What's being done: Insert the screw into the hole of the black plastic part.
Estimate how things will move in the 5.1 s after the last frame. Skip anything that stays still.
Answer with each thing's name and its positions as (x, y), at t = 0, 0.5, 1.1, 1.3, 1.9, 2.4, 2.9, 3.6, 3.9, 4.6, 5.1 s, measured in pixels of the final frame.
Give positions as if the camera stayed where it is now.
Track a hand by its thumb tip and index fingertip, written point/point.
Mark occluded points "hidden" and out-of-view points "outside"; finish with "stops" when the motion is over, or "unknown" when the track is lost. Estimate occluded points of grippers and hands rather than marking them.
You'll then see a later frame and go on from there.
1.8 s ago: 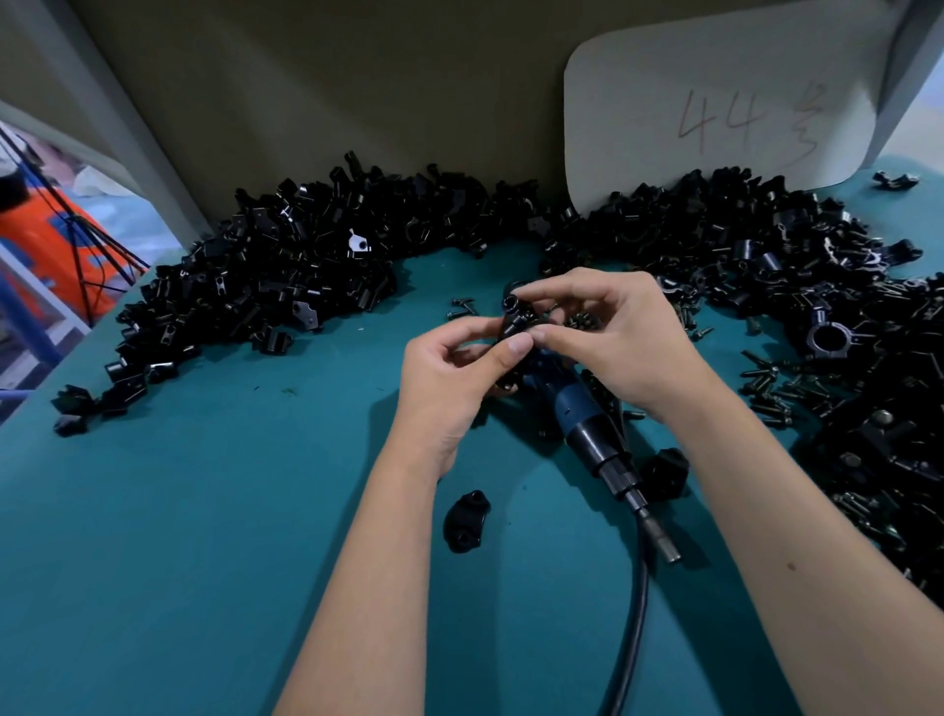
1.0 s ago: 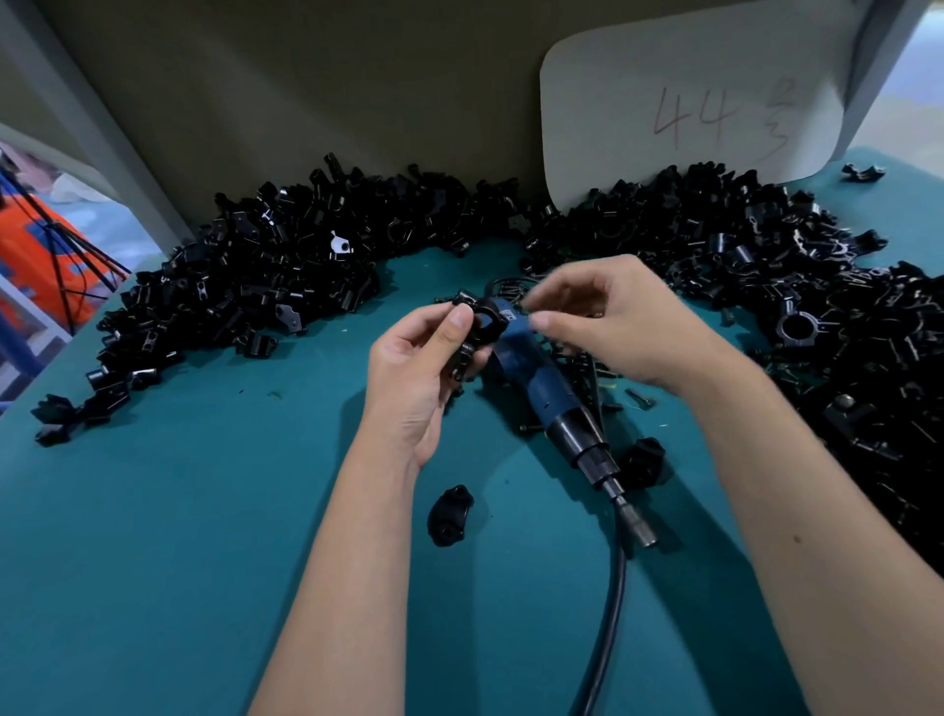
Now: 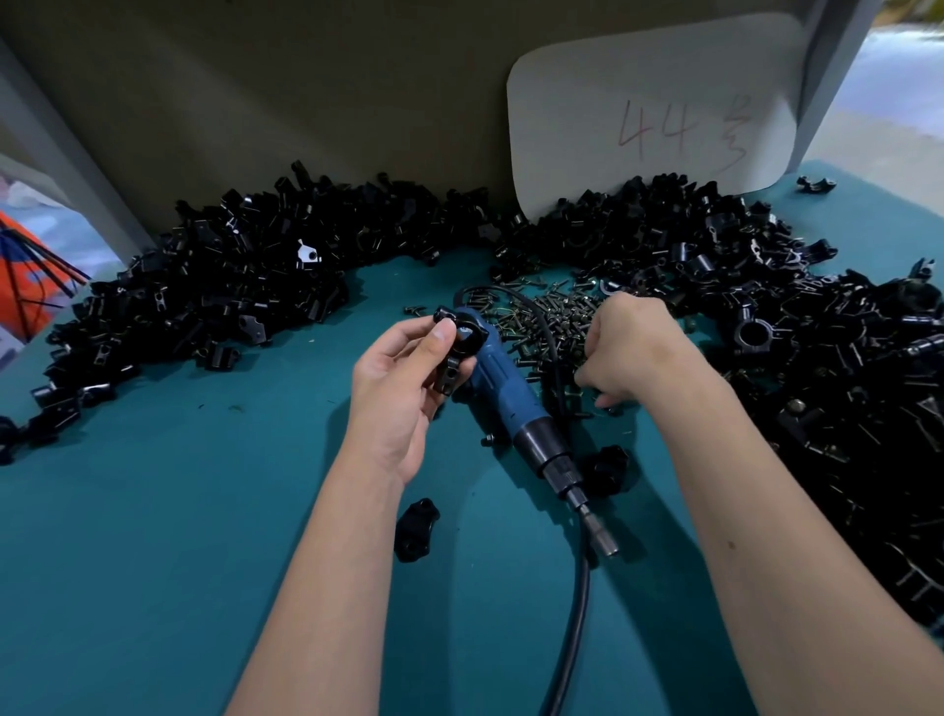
black plastic ring clamp: (459, 340) (474, 345) (491, 343) (493, 340) (464, 341) (450, 341) (451, 341) (458, 341) (461, 338) (462, 338) (477, 340)
small metal screw: hidden (474, 322) (488, 306) (487, 307) (453, 311) (435, 314) (437, 316) (444, 316) (448, 313) (448, 313) (464, 322)
small metal screw: hidden hidden hidden hidden hidden hidden hidden (476, 311) (479, 310) (481, 311) (489, 325)
left hand: (449, 330)/(451, 327) (482, 339)/(474, 328) (500, 340)/(490, 330) (500, 334)/(491, 328) (452, 324)/(460, 331) (461, 339)/(450, 336) (466, 338)/(458, 330) (470, 341)/(468, 328) (470, 340)/(471, 332) (470, 342)/(472, 327) (495, 359)/(477, 341)
right hand: (589, 369)/(590, 363) (485, 322)/(484, 322) (493, 307)/(501, 307) (493, 304)/(511, 308) (543, 360)/(521, 350) (550, 368)/(521, 367) (527, 307)/(525, 276) (476, 319)/(486, 312) (479, 309)/(488, 320) (485, 309)/(479, 311) (481, 291)/(538, 349)

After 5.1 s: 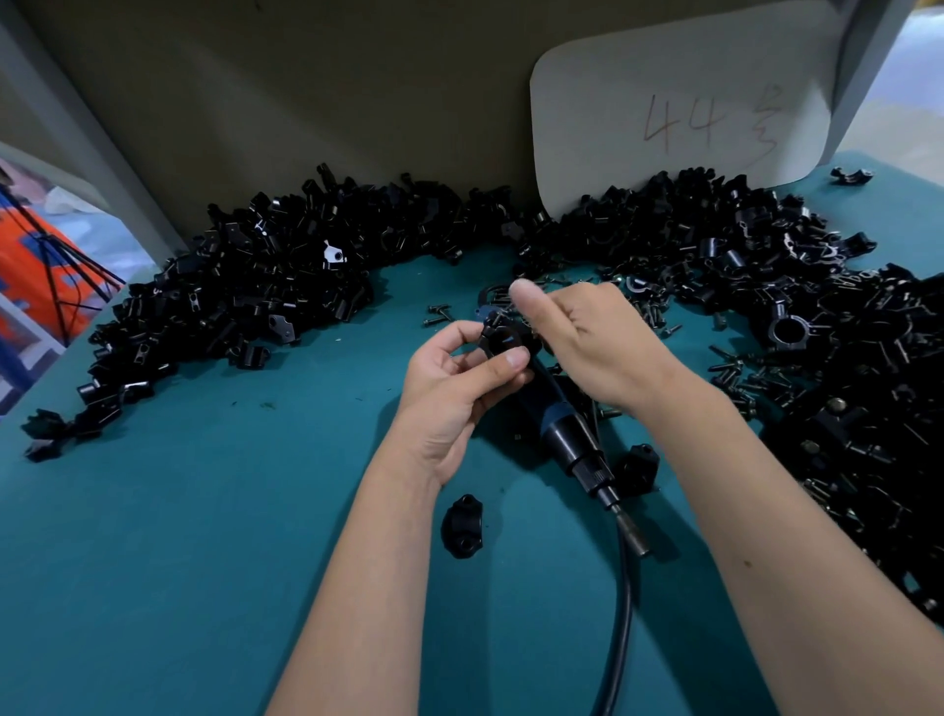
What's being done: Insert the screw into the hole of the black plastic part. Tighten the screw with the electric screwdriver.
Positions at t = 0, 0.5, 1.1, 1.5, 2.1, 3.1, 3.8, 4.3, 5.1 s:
blue electric screwdriver: (553, 409) (553, 409) (553, 409) (553, 409) (545, 407) (701, 265) (702, 249) stops
black plastic ring clamp: (506, 338) (497, 340) (504, 342) (499, 352) (440, 364) (476, 374) (489, 377) stops
left hand: (524, 357)/(505, 339) (520, 356)/(502, 338) (524, 369)/(501, 350) (534, 369)/(504, 346) (432, 330)/(443, 342) (479, 360)/(467, 366) (495, 368)/(482, 372) stops
right hand: (510, 288)/(567, 346) (512, 312)/(556, 347) (511, 313)/(520, 328) (486, 296)/(542, 353) (493, 342)/(522, 335) (692, 183)/(708, 212) (674, 191)/(709, 199) (678, 188)/(708, 198) (685, 190)/(708, 206)

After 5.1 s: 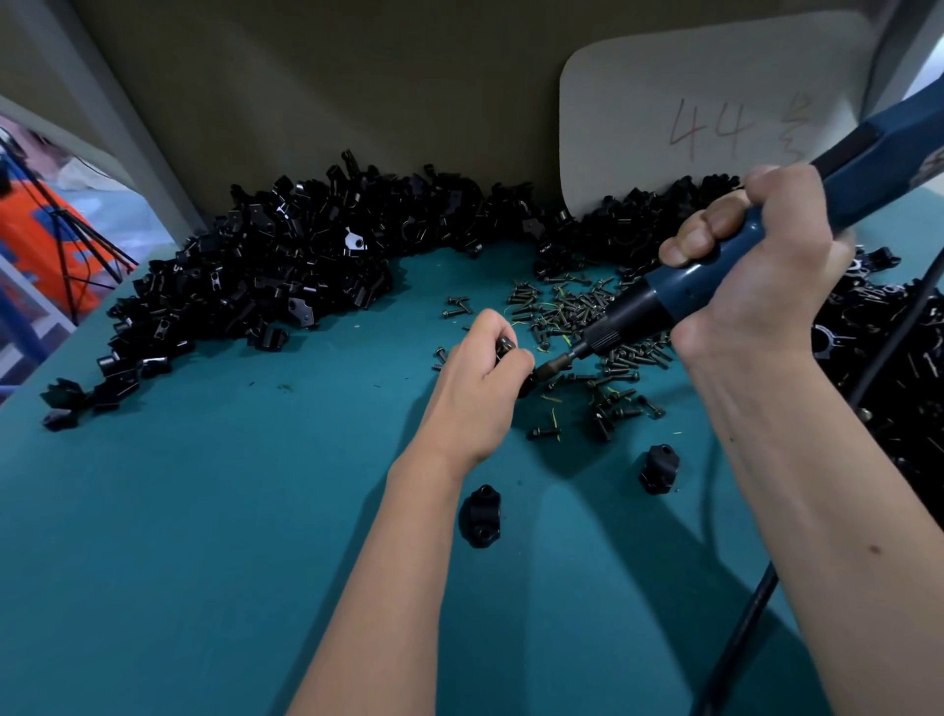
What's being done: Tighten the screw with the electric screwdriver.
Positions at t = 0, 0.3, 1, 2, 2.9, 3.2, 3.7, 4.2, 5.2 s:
left hand: (521, 357)/(512, 361) (525, 356)/(513, 362) (530, 360)/(515, 367) (564, 375)/(520, 383) (583, 378)/(526, 379) (584, 378)/(526, 376) (584, 375)/(527, 363) (566, 375)/(537, 375) (536, 371)/(512, 383)
right hand: (727, 190)/(750, 207) (727, 188)/(751, 210) (719, 186)/(751, 204) (764, 173)/(777, 201) (766, 187)/(759, 214) (759, 188)/(752, 213) (750, 187)/(768, 208) (746, 187)/(757, 216) (731, 161)/(750, 180)

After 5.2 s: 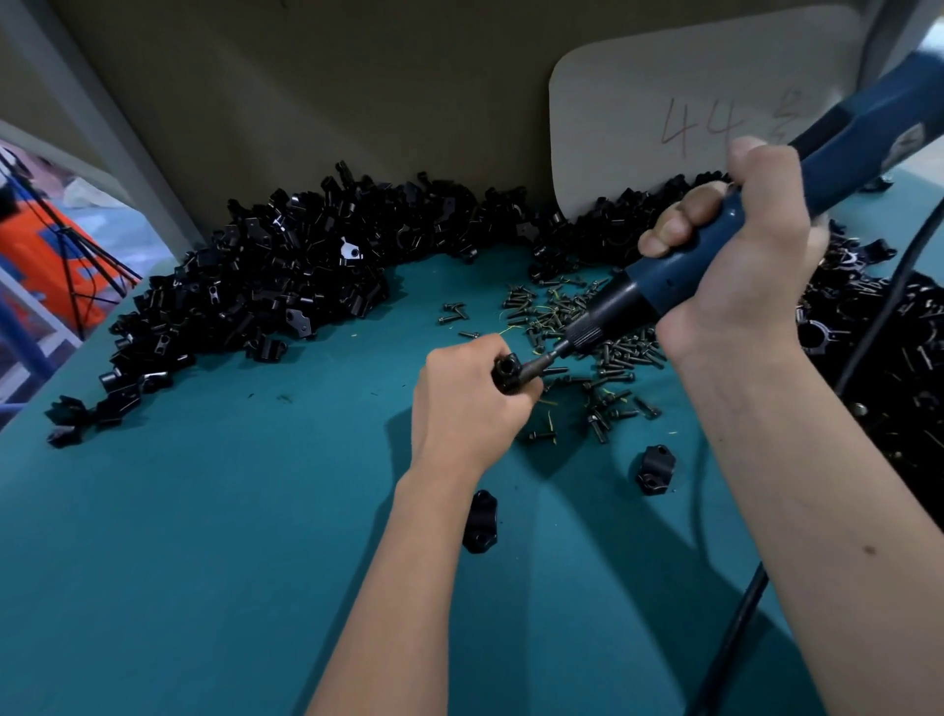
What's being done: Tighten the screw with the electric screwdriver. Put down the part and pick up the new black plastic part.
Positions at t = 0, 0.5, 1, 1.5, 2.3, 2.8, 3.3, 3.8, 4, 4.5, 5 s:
blue electric screwdriver: (720, 241) (595, 312) (551, 396) stops
black plastic ring clamp: (507, 375) (431, 355) (464, 340) (694, 281) (711, 260) hidden hidden hidden hidden hidden hidden
black plastic clamp half: (265, 350) (265, 350) (265, 350) (265, 350) (265, 350) (265, 350) (296, 348) (331, 347) (414, 318) (490, 330) (497, 337)
black plastic clamp cap: hidden hidden hidden hidden hidden hidden (405, 347) (406, 335) (467, 303) (560, 280) (548, 302)
left hand: (531, 375)/(507, 388) (411, 322)/(430, 349) (423, 301)/(449, 340) (686, 271)/(694, 278) (711, 302)/(731, 320) (597, 268)/(625, 268) (310, 347)/(263, 328) (365, 345)/(338, 322) (430, 330)/(419, 299) (504, 359)/(495, 311) (510, 361)/(501, 296)
right hand: (713, 162)/(733, 180) (566, 297)/(606, 264) (483, 305)/(497, 276) (705, 277)/(712, 272) (754, 258)/(715, 252) (684, 260)/(687, 257) (373, 351)/(401, 352) (372, 349)/(381, 324) (450, 273)/(458, 275) (555, 301)/(549, 260) (541, 333)/(545, 298)

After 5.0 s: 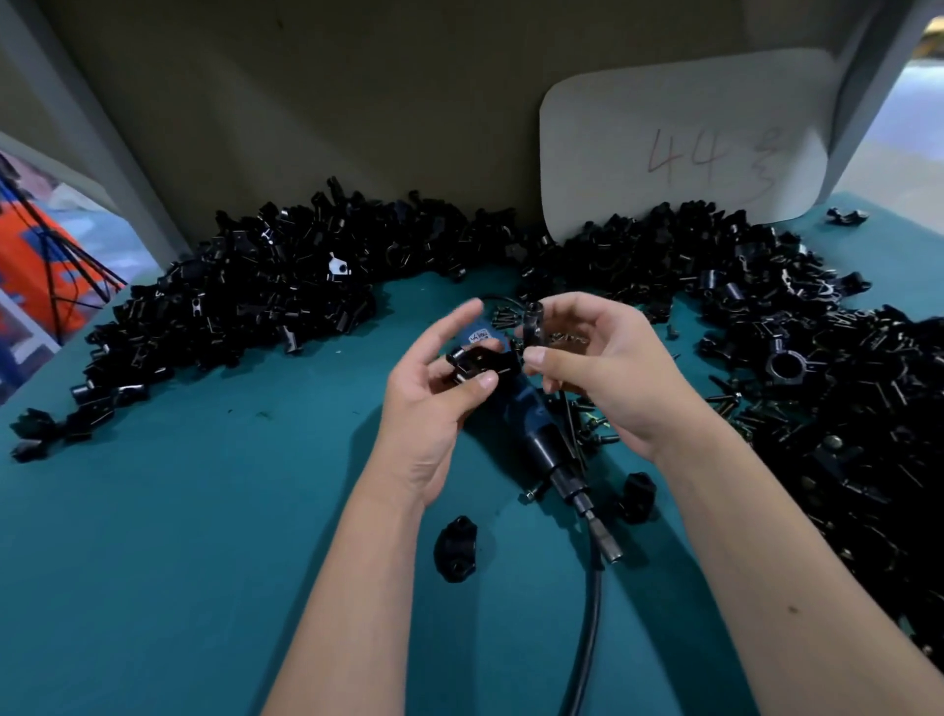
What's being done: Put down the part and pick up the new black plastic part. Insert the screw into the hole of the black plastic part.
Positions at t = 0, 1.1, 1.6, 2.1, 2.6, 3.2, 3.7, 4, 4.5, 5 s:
black plastic clamp half: (481, 360) (489, 361) (514, 371) (517, 365) (485, 363) (520, 365) (522, 364) (522, 360) (521, 362) (511, 375)
black plastic clamp cap: (533, 326) (516, 329) (528, 335) (529, 348) (495, 335) (529, 347) (533, 348) (533, 342) (532, 344) (518, 354)
small metal screw: hidden hidden hidden hidden (606, 386) (537, 332) (522, 324) (529, 318) (526, 320) (509, 340)
left hand: (494, 384)/(486, 318) (483, 356)/(496, 318) (523, 354)/(514, 333) (518, 353)/(513, 341) (479, 341)/(488, 338) (524, 357)/(522, 345) (525, 347)/(526, 335) (523, 342)/(520, 327) (522, 346)/(524, 334) (513, 364)/(510, 345)
right hand: (525, 357)/(530, 322) (526, 357)/(521, 313) (536, 355)/(524, 314) (563, 371)/(561, 356) (608, 395)/(605, 390) (545, 336)/(548, 339) (532, 329)/(527, 318) (536, 327)/(529, 305) (535, 323)/(525, 315) (513, 327)/(541, 355)

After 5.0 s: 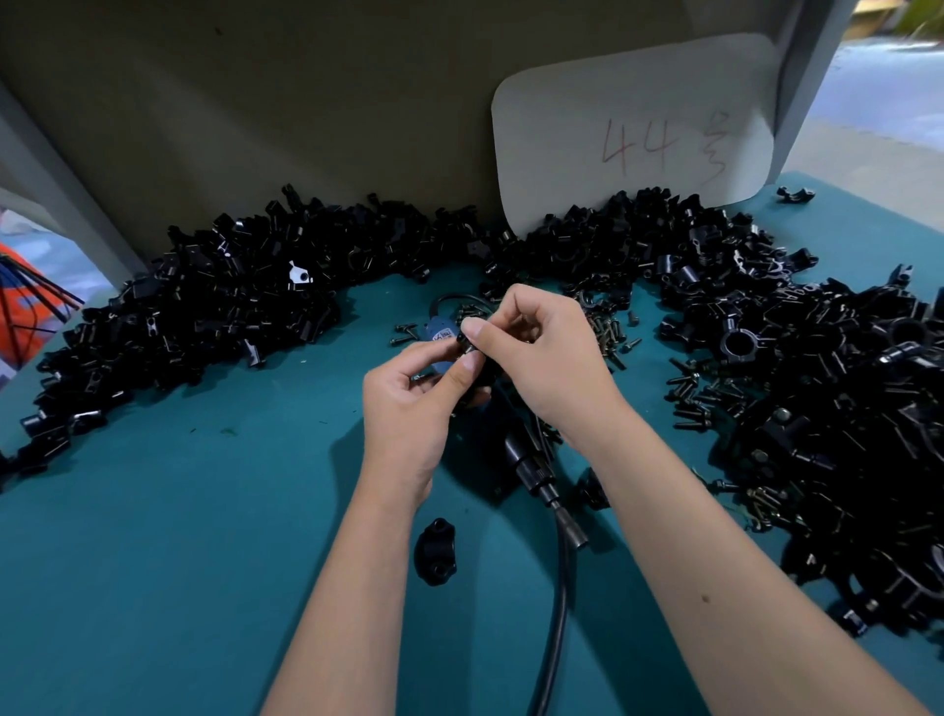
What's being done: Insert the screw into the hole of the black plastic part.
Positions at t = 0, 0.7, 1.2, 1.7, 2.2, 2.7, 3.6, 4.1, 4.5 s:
black plastic clamp half: (472, 372) (445, 366) (454, 360) (462, 362) (462, 366) (460, 363) (434, 358) (436, 358) (439, 352)
black plastic clamp cap: (478, 351) (451, 338) (460, 341) (467, 343) (470, 343) (467, 340) (443, 334) stops
small metal screw: (466, 338) (432, 321) (433, 330) (447, 333) (447, 336) (450, 329) (425, 320) (424, 318) (418, 325)
small metal screw: hidden hidden (584, 334) (491, 327) (484, 325) (478, 324) (466, 322) stops
left hand: (474, 361)/(470, 342) (438, 339)/(446, 341) (472, 353)/(461, 343) (486, 363)/(473, 344) (482, 359)/(481, 345) (481, 358)/(483, 344) (456, 351)/(460, 336) (455, 350)/(457, 335) (475, 356)/(434, 335)
right hand: (470, 325)/(499, 350) (636, 366)/(616, 337) (589, 335)/(584, 333) (491, 334)/(503, 330) (480, 321)/(496, 338) (472, 322)/(495, 335) (480, 315)/(455, 310) (475, 317)/(464, 310) (477, 308)/(478, 339)

